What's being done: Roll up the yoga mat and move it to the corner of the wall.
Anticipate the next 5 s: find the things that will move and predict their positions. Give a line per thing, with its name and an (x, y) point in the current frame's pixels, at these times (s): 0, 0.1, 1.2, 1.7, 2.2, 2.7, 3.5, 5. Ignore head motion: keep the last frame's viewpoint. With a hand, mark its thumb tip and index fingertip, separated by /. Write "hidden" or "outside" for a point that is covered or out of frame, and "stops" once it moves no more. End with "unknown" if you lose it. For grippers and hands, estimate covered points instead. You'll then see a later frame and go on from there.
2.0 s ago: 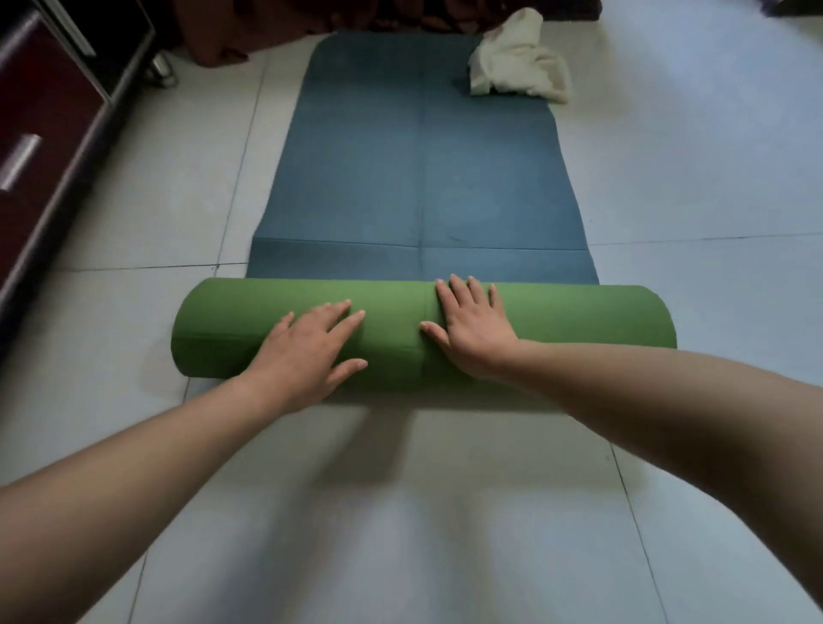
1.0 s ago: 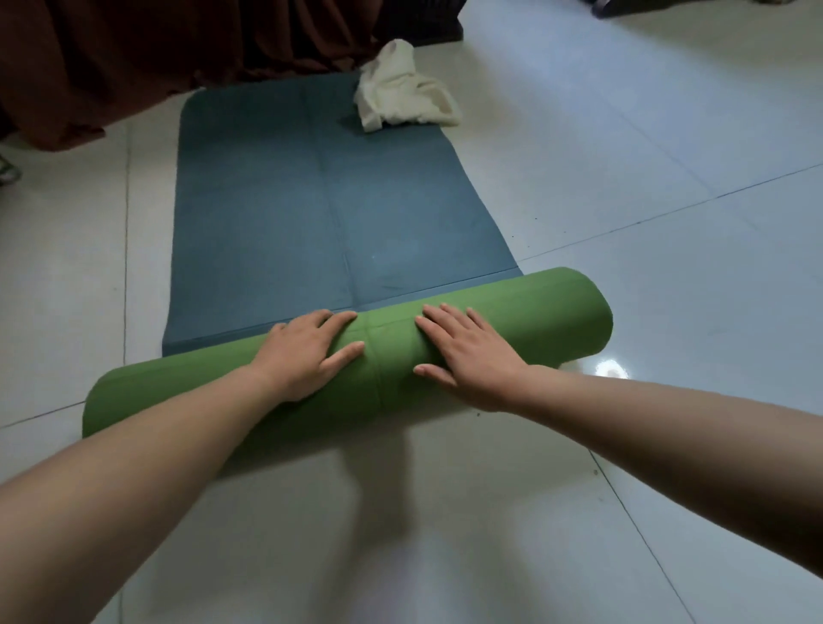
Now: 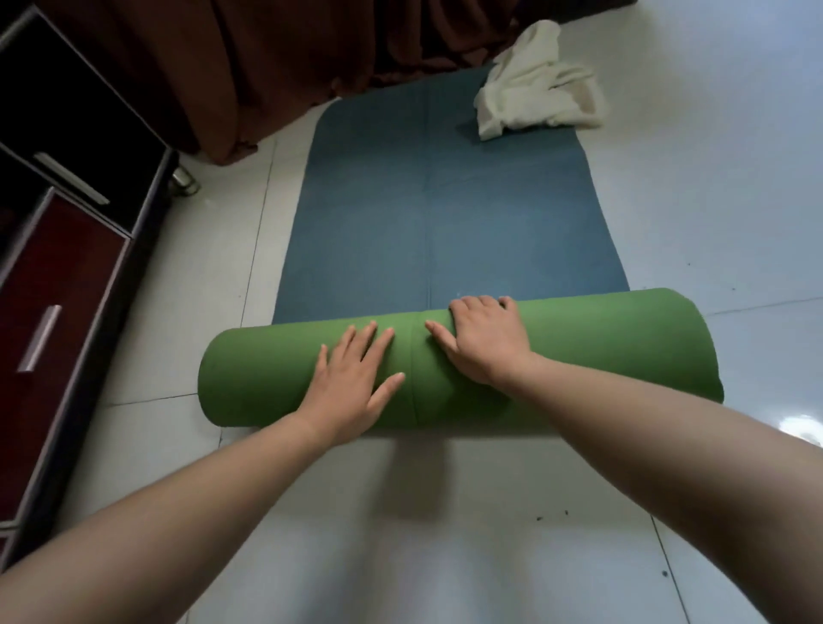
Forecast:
green and blue yoga mat: (418, 332) (421, 334) (415, 287) (414, 260) (428, 254) (417, 225) (410, 208) (411, 176)
left hand: (404, 374)/(387, 326) (410, 393)/(401, 340) (415, 299)/(416, 274) (381, 282)/(377, 252) (410, 279)/(417, 250) (406, 234)/(418, 215) (363, 226)/(361, 202) (395, 174)/(399, 161)
right hand: (428, 320)/(458, 318) (433, 323)/(459, 321) (422, 324)/(456, 287) (431, 251)/(450, 246) (440, 230)/(454, 226) (433, 230)/(469, 214) (418, 193)/(433, 199) (406, 178)/(442, 158)

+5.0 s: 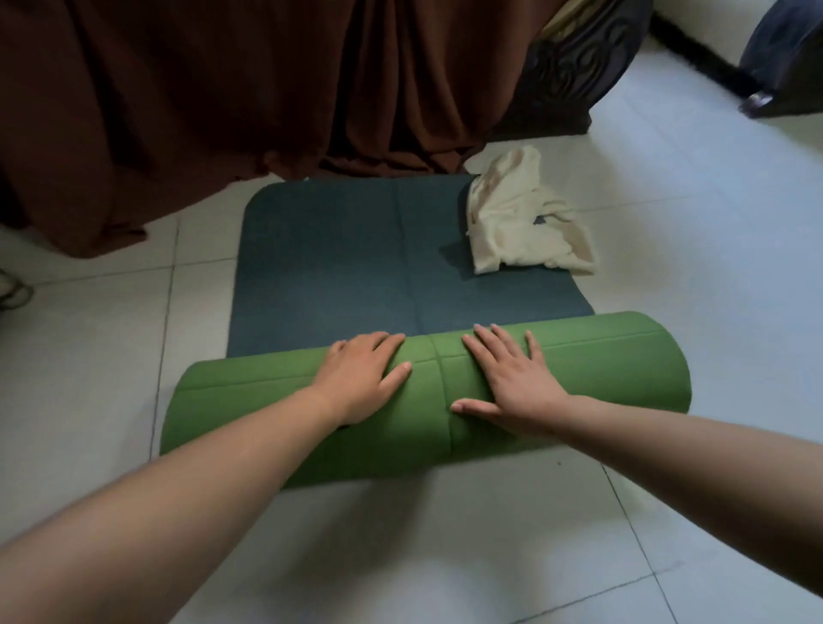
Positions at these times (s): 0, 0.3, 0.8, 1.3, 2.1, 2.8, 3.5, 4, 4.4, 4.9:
green and blue yoga mat: (435, 367) (424, 347) (457, 346) (466, 327) (435, 330) (435, 344) (436, 425) (443, 374) (434, 354) (424, 346)
left hand: (411, 362)/(404, 328) (382, 371)/(366, 328) (451, 331)/(421, 315) (477, 346)/(457, 305) (408, 409)/(413, 308) (406, 404)/(399, 324) (403, 510)/(398, 394) (462, 385)/(430, 329) (449, 347)/(422, 312) (442, 322)/(419, 299)
right hand: (456, 404)/(464, 331) (435, 361)/(437, 305) (494, 352)/(490, 307) (485, 332)/(483, 285) (485, 393)/(473, 294) (486, 391)/(470, 325) (497, 484)/(471, 391) (477, 367)/(475, 309) (494, 288)/(504, 259) (482, 289)/(494, 251)

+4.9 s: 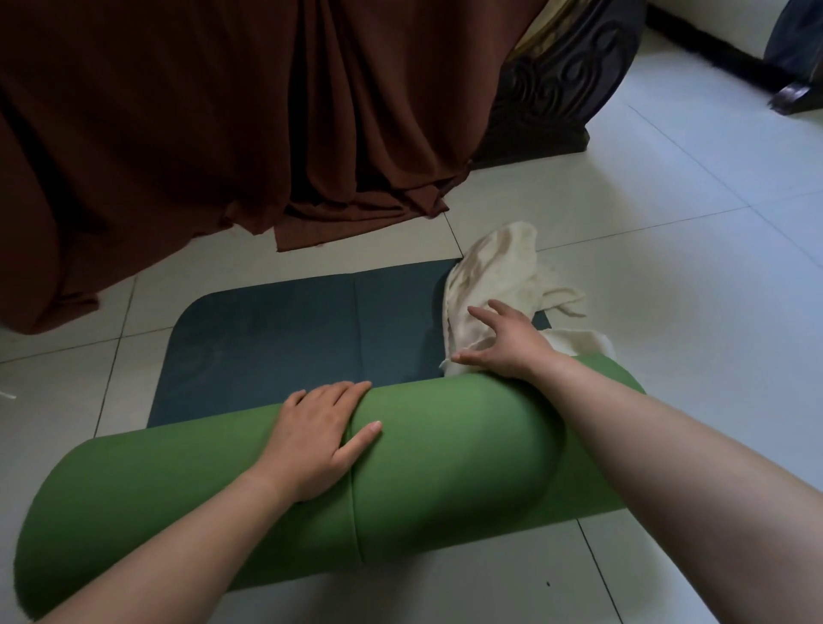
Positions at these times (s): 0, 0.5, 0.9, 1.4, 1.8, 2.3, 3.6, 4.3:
green and blue yoga mat: (366, 444) (363, 442) (363, 445) (363, 446) (363, 449) (367, 455) (353, 440) (346, 432)
cream white towel: (508, 289) (503, 299) (487, 299) (597, 301) (633, 338) (650, 350) (633, 401) (633, 401)
left hand: (380, 421)/(371, 376) (379, 420)/(370, 376) (377, 425)/(370, 377) (378, 425)/(367, 379) (381, 433)/(369, 379) (379, 437)/(365, 387) (326, 468)/(328, 388) (315, 498)/(306, 387)
right hand: (452, 356)/(470, 305) (489, 352)/(477, 336) (497, 299)/(488, 289) (659, 302)/(639, 288) (559, 333)/(567, 300) (601, 372)/(598, 367) (404, 420)/(426, 358) (387, 489)/(382, 371)

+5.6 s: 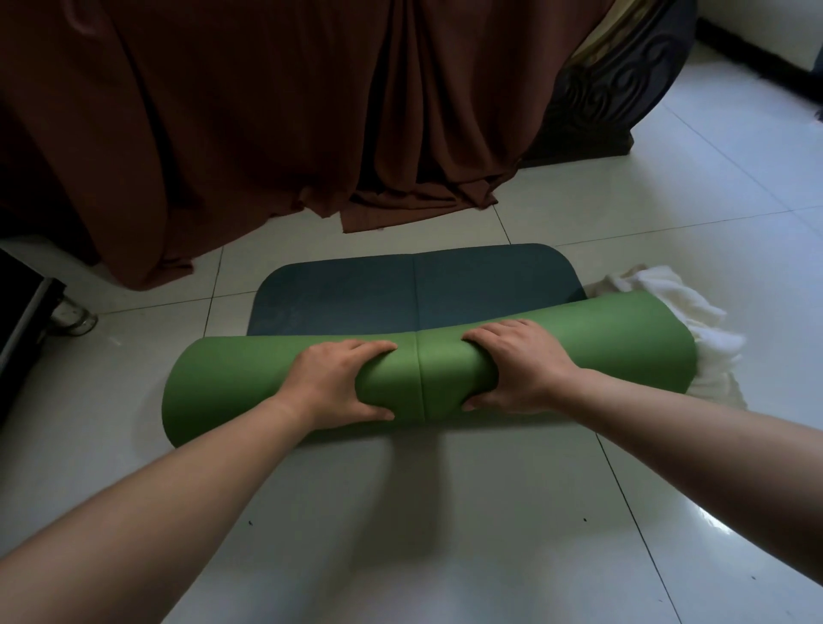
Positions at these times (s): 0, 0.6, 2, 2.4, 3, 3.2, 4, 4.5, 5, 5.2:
green and blue yoga mat: (422, 369) (415, 386) (411, 425) (405, 399) (404, 361) (404, 356) (415, 354) (395, 362) (397, 349) (373, 288)
left hand: (396, 419)/(394, 343) (398, 420)/(394, 339) (393, 462)/(399, 369) (390, 424)/(384, 354) (390, 382)/(378, 320) (385, 362)/(376, 308) (268, 389)/(267, 340) (184, 377)/(144, 343) (169, 355)/(155, 333) (125, 261)/(95, 225)
right hand: (461, 409)/(461, 339) (454, 387)/(466, 311) (469, 455)/(455, 379) (454, 384)/(460, 306) (420, 358)/(425, 308) (411, 359)/(417, 301) (306, 384)/(315, 315) (298, 384)/(311, 315) (299, 369)/(314, 297) (299, 306)/(320, 231)

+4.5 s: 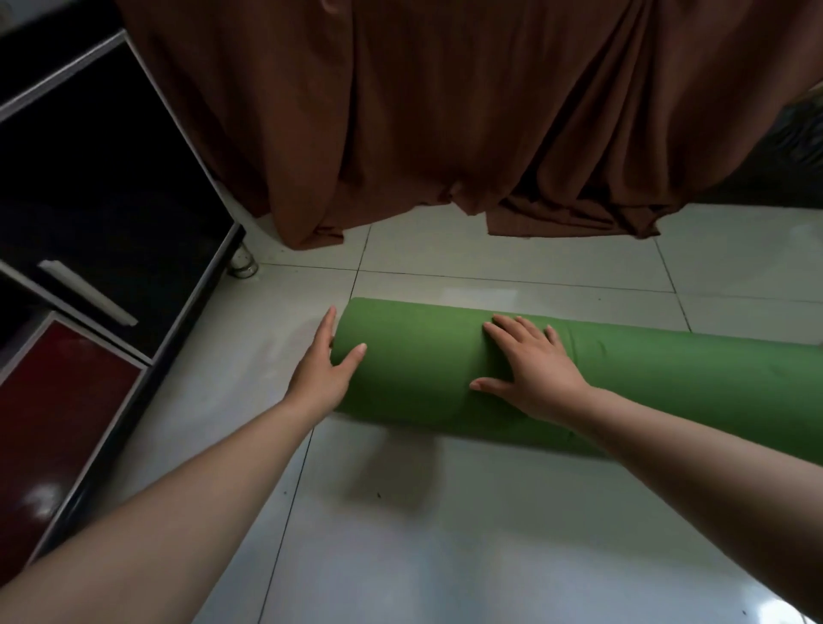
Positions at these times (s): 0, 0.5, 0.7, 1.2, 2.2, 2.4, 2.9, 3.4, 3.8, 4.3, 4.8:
green and blue yoga mat: (576, 383) (595, 378) (611, 342) hidden hidden hidden hidden hidden hidden hidden hidden
left hand: (363, 344)/(332, 303) (371, 323)/(357, 298) (410, 233)/(379, 193) unknown
right hand: (468, 378)/(485, 314) (488, 367)/(505, 298) (550, 311)/(565, 237) unknown

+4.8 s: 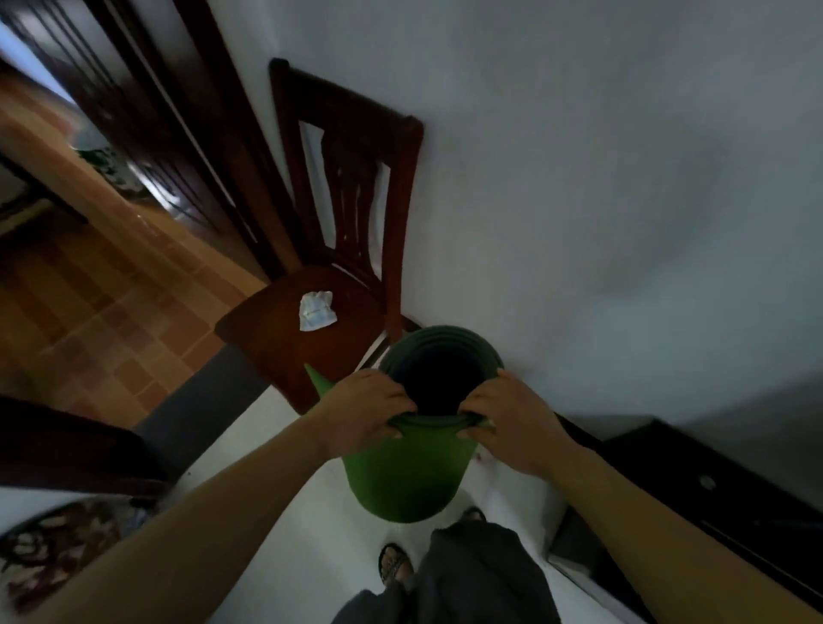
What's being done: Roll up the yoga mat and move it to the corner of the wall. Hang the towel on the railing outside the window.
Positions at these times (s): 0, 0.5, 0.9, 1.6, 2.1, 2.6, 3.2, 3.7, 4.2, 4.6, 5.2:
green and blue yoga mat: (418, 435) (437, 360) (444, 340) (439, 335) (434, 328) (432, 316) (427, 337) (427, 337) (427, 337) (427, 337) hidden
left hand: (389, 450)/(405, 419) (419, 342)/(434, 325) (406, 339)/(424, 326) (401, 325)/(421, 315) (394, 323)/(413, 310) (420, 298)/(431, 285) (432, 248)/(451, 241) (505, 324)/(548, 323) outside outside outside
right hand: (461, 431)/(462, 412) (469, 341)/(469, 333) (459, 338)/(459, 328) (446, 333)/(450, 323) (436, 328)/(441, 317) (446, 306)/(457, 294) (456, 276)/(489, 263) (504, 375)/(540, 375) outside outside outside

